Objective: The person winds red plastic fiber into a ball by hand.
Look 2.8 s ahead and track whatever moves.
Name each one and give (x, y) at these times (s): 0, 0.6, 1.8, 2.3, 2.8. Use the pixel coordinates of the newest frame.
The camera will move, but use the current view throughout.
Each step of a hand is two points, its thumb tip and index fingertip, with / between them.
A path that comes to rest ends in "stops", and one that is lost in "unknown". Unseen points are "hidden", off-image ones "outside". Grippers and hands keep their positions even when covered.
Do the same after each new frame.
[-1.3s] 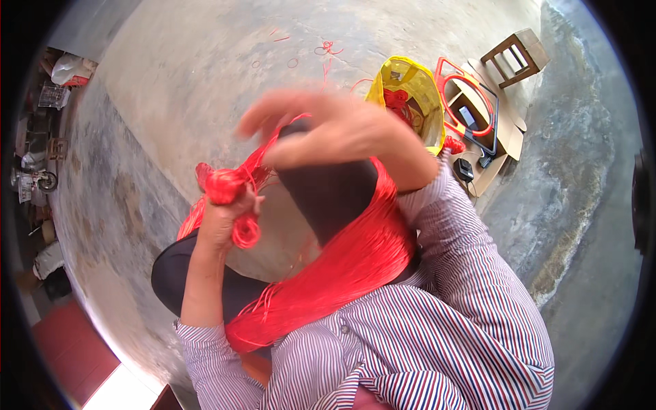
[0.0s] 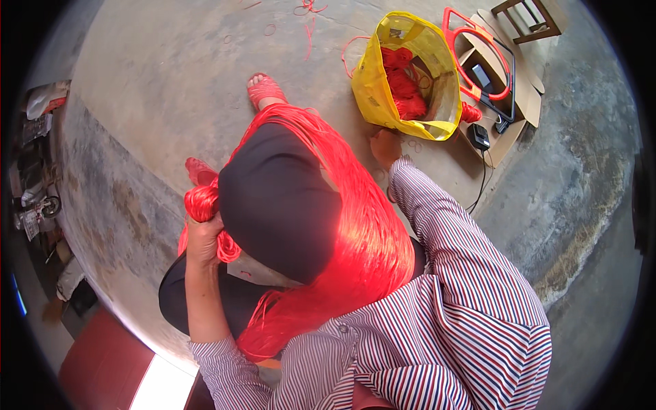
wound bundle of red plastic fiber: (208, 217) (205, 220) (183, 200) (230, 192) (170, 198)
thin red rubber band: hidden (359, 141) hidden hidden (209, 213)
left hand: (227, 209)/(223, 192) (223, 206)/(219, 203) (198, 191)/(195, 191) (241, 194)/(239, 184) (175, 188)/(175, 184)
right hand: (371, 139)/(376, 139) (363, 134)/(361, 130) (224, 220)/(218, 232) (239, 208)/(185, 182) (206, 220)/(228, 214)

